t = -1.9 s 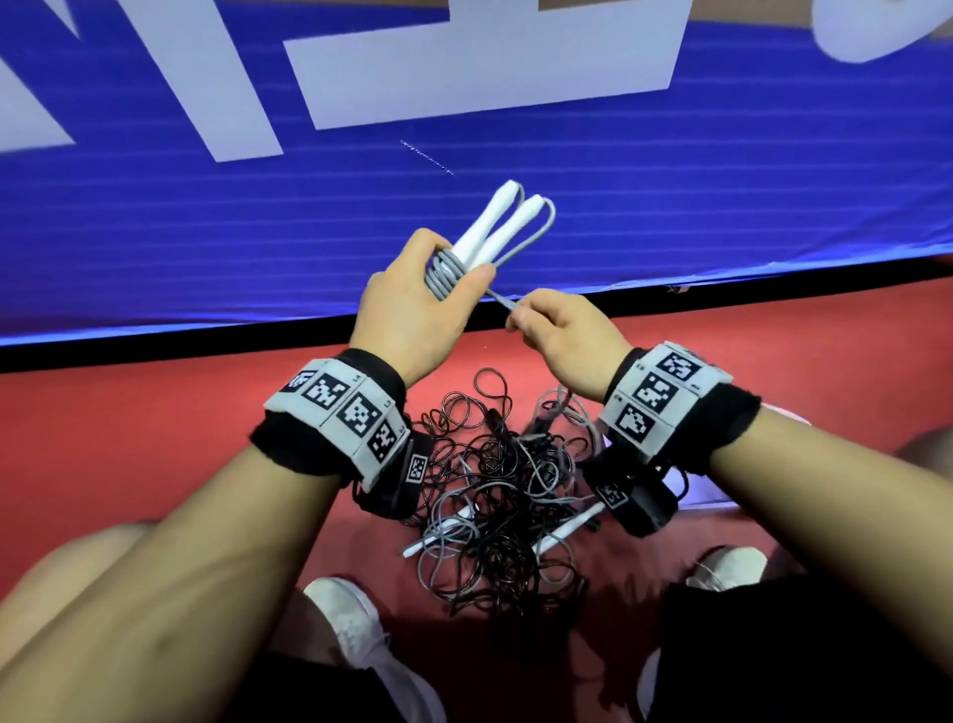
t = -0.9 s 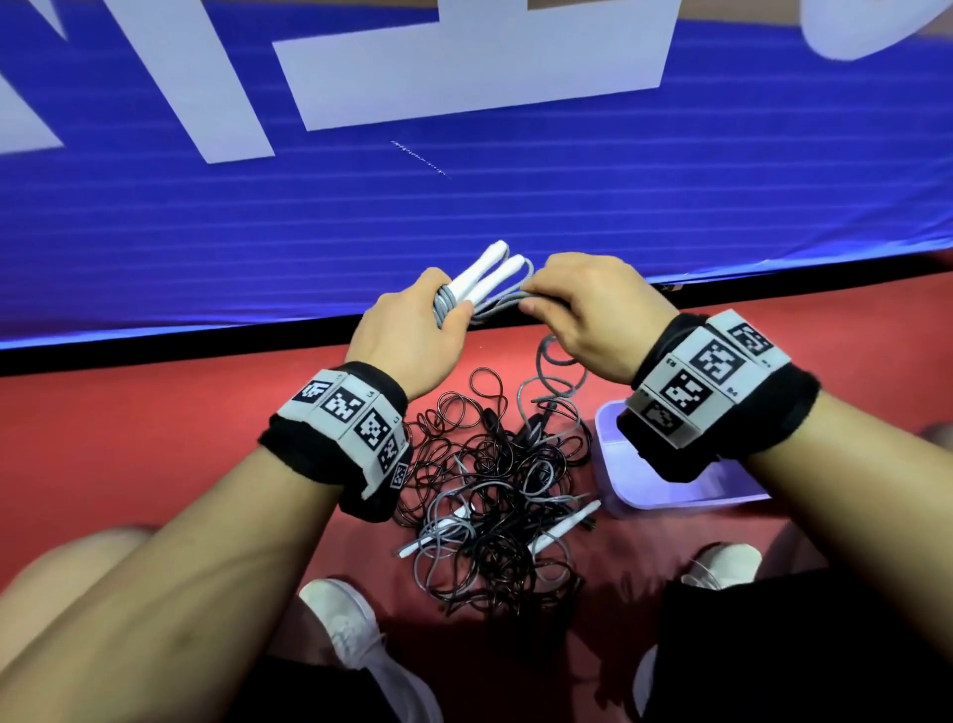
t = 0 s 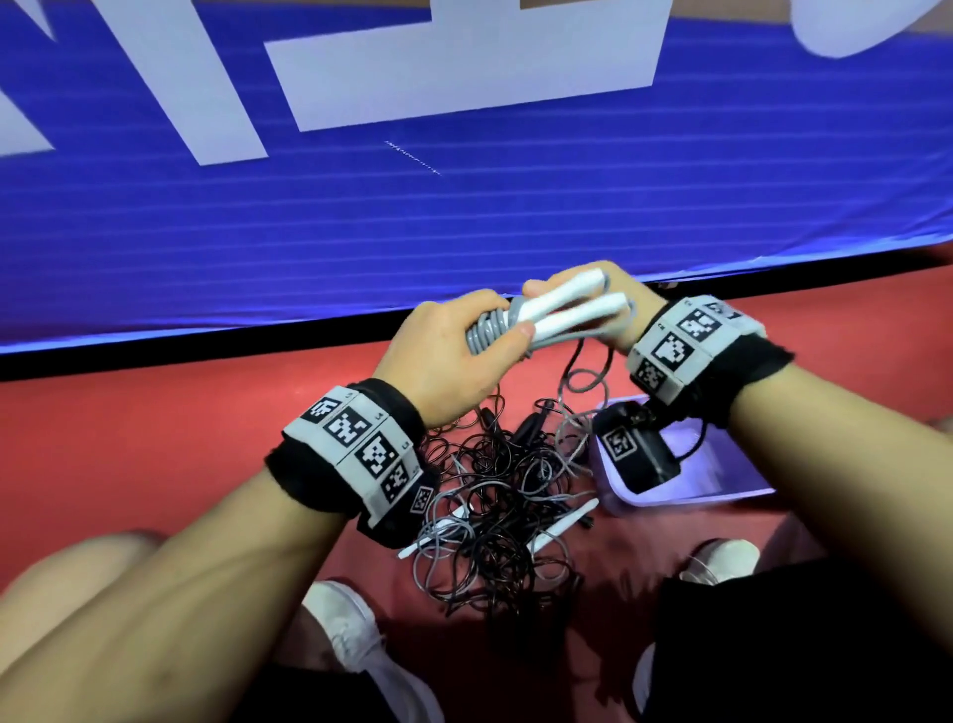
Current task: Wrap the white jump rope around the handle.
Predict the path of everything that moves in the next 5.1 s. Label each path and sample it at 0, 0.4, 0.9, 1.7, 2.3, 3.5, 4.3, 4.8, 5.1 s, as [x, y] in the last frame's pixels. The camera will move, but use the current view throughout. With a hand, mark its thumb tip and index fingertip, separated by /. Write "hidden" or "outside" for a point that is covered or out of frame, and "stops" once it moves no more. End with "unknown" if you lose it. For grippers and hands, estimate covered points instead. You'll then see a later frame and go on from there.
white-handled jump rope with gray cord: [509, 323] [481, 285] [453, 272] [445, 292] [475, 326] [493, 303] [439, 278] [434, 293] [480, 334]
left hand: [526, 325]/[516, 336] [493, 283]/[487, 271] [470, 267]/[466, 254] [456, 289]/[432, 293] [492, 335]/[470, 319] [517, 309]/[510, 263] [455, 282]/[438, 262] [443, 297]/[421, 284] [503, 344]/[490, 316]
right hand: [535, 309]/[538, 315] [496, 344]/[498, 351] [498, 317]/[505, 327] [489, 325]/[518, 359] [509, 298]/[502, 314] [521, 324]/[524, 352] [491, 328]/[493, 336] [513, 327]/[523, 338] [517, 285]/[516, 302]

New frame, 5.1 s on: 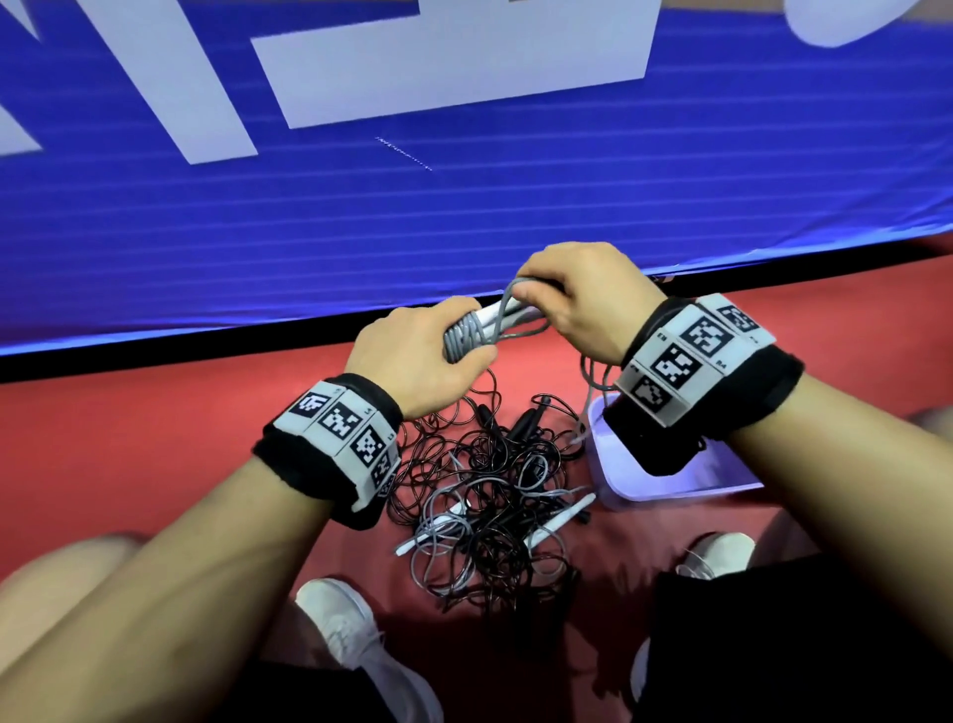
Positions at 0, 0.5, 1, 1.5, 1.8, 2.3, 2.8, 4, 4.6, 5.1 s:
white-handled jump rope with gray cord: [471, 331] [492, 329] [473, 293] [429, 272] [434, 285] [437, 301] [482, 341] [447, 282] [452, 283] [440, 301]
left hand: [494, 340]/[481, 313] [522, 340]/[510, 320] [497, 294]/[498, 274] [453, 274]/[431, 261] [455, 288]/[442, 268] [455, 304]/[436, 289] [521, 345]/[477, 350] [463, 272]/[456, 276] [465, 271]/[470, 278] [463, 300]/[452, 284]
right hand: [506, 281]/[505, 298] [519, 276]/[514, 279] [500, 321]/[488, 338] [501, 305]/[488, 317] [478, 326]/[494, 345] [499, 311]/[507, 320] [499, 288]/[511, 303] [527, 302]/[541, 237] [497, 307]/[510, 328] [487, 326]/[508, 348]

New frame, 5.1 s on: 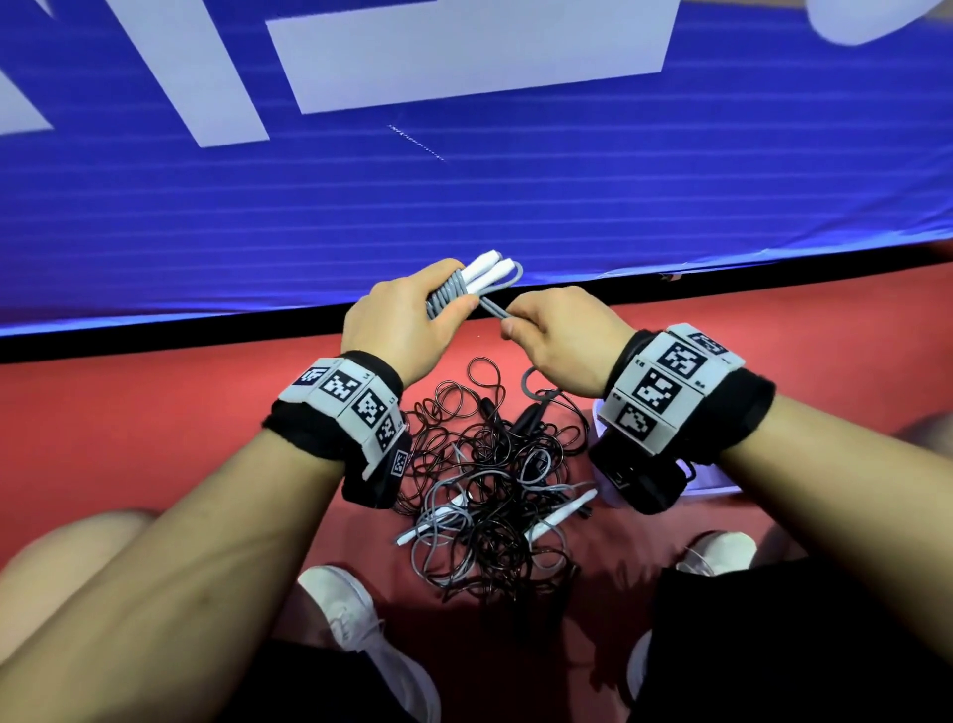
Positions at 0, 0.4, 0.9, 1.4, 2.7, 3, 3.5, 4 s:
white-handled jump rope with gray cord: [451, 291] [473, 314] [490, 338] [512, 356] [486, 307] [469, 294] [421, 281] [437, 292]
left hand: [474, 291]/[463, 274] [493, 320]/[482, 293] [517, 339]/[486, 343] [566, 368]/[531, 353] [497, 264]/[519, 276] [475, 246]/[491, 257] [415, 235]/[437, 257] [437, 248]/[457, 267]
right hand: [499, 318]/[518, 340] [514, 304]/[523, 326] [520, 308]/[527, 327] [541, 294]/[540, 303] [513, 303]/[545, 325] [533, 301]/[525, 297] [571, 271]/[553, 256] [569, 293]/[569, 268]

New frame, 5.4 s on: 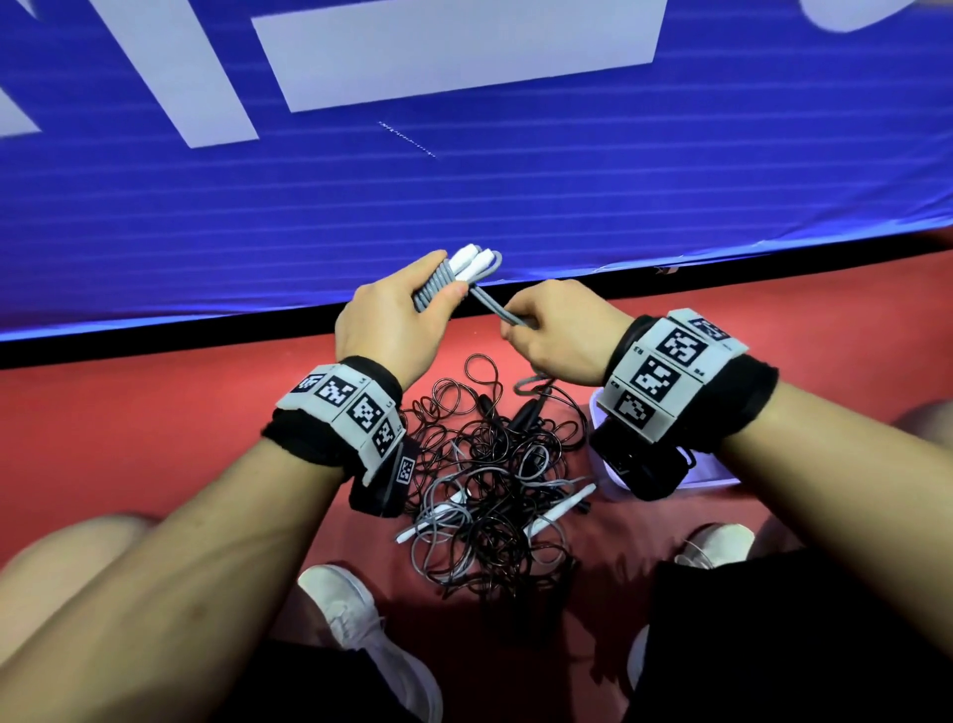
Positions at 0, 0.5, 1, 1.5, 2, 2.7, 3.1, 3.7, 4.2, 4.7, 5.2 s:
white-handled jump rope with gray cord: [439, 282] [484, 327] [494, 319] [428, 256] [417, 262] [462, 317] [442, 285] [452, 298] [476, 335] [491, 309] [472, 282]
left hand: [463, 274]/[445, 245] [506, 333]/[497, 315] [540, 322]/[519, 304] [443, 230]/[438, 210] [432, 236]/[424, 223] [484, 273]/[501, 263] [454, 242]/[459, 230] [479, 293]/[468, 277] [531, 341]/[488, 343] [538, 307]/[516, 294] [500, 265]/[481, 250]
right hand: [505, 324]/[512, 345] [508, 284]/[519, 309] [526, 263]/[517, 264] [518, 332]/[498, 325] [505, 274]/[503, 296] [503, 312]/[489, 264] [495, 293]/[490, 308] [504, 309]/[510, 317] [487, 319]/[488, 328] [508, 261]/[511, 285] [509, 281]/[511, 301]

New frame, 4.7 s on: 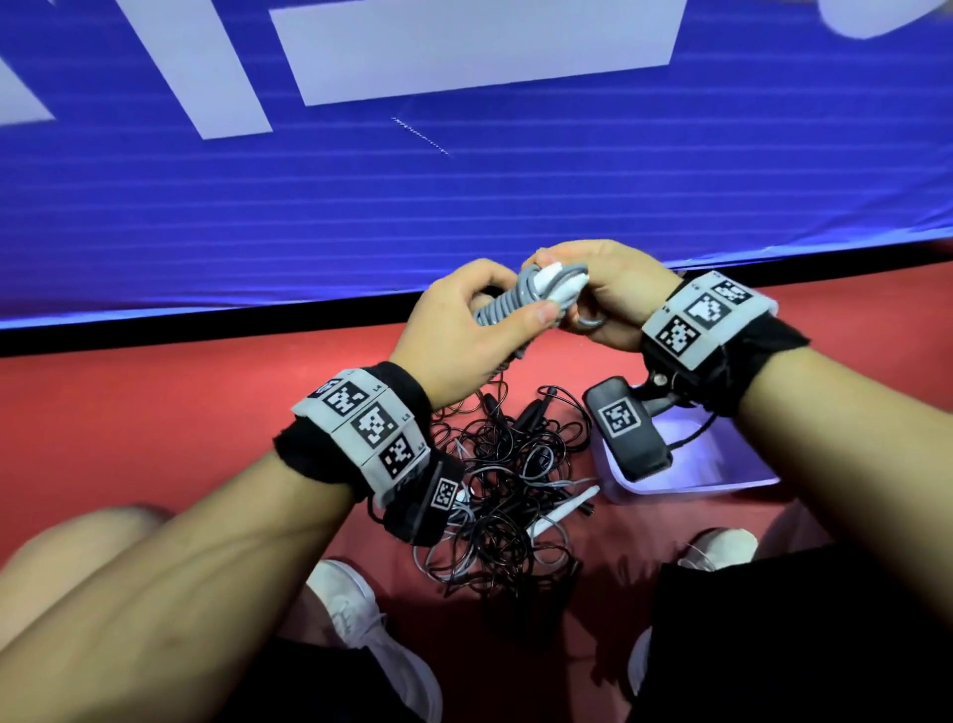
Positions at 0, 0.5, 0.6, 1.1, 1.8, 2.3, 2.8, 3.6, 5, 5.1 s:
white-handled jump rope with gray cord: [508, 307] [488, 280] [487, 281] [486, 315] [486, 316] [488, 309] [492, 315] [484, 320] [493, 326] [490, 325]
left hand: [556, 307]/[533, 293] [518, 264]/[499, 248] [524, 267]/[494, 258] [528, 280]/[510, 278] [489, 236]/[500, 276] [498, 264]/[481, 243] [496, 274]/[495, 263] [515, 301]/[492, 275] [522, 299]/[516, 289] [513, 294]/[507, 285]
right hand: [525, 260]/[528, 284] [525, 280]/[527, 300] [532, 283]/[516, 294] [525, 281]/[522, 286] [516, 299]/[500, 291] [529, 286]/[509, 281] [525, 290]/[514, 305] [522, 291]/[519, 281] [530, 312]/[537, 295] [517, 316]/[522, 290]

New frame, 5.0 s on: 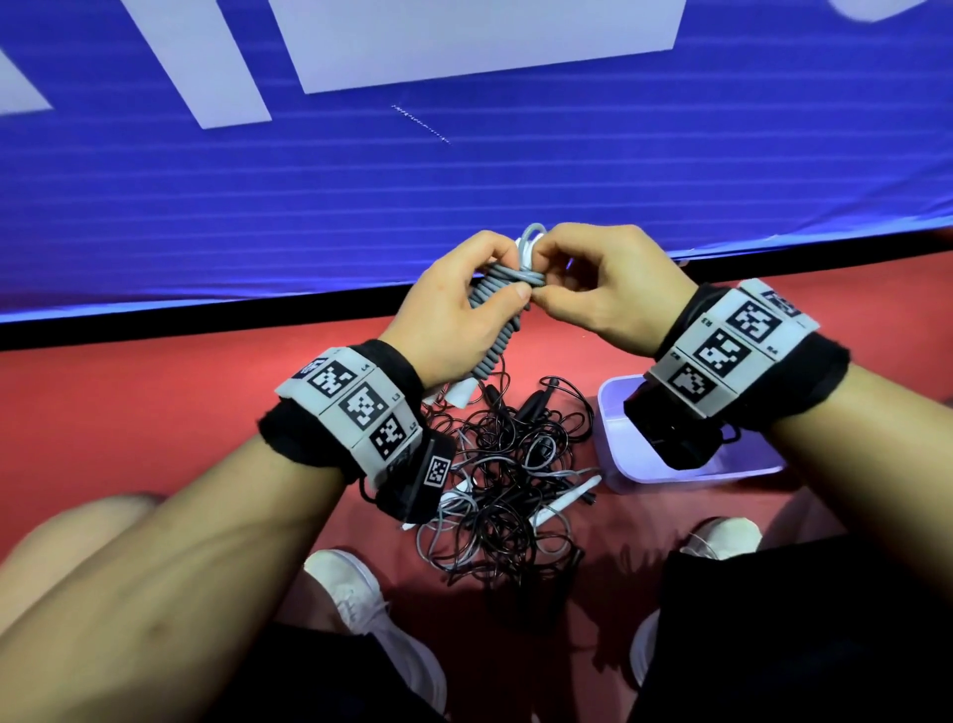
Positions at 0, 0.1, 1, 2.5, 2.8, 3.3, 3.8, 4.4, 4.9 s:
white-handled jump rope with gray cord: [496, 313] [493, 312] [500, 311] [524, 294] [517, 300] [532, 309] [536, 302] [533, 277] [588, 317]
left hand: [525, 285]/[519, 275] [516, 280]/[510, 271] [528, 291]/[529, 271] [542, 248]/[541, 253] [542, 252]/[524, 231] [558, 264]/[561, 222] [536, 269]/[548, 232] [535, 260]/[526, 228] [585, 319]/[583, 287]
right hand: [533, 298]/[540, 281] [520, 303]/[525, 276] [532, 298]/[549, 297] [560, 261]/[566, 249] [566, 247]/[557, 241] [585, 267]/[595, 277] [586, 247]/[575, 243] [542, 272]/[551, 260] [587, 326]/[601, 302]

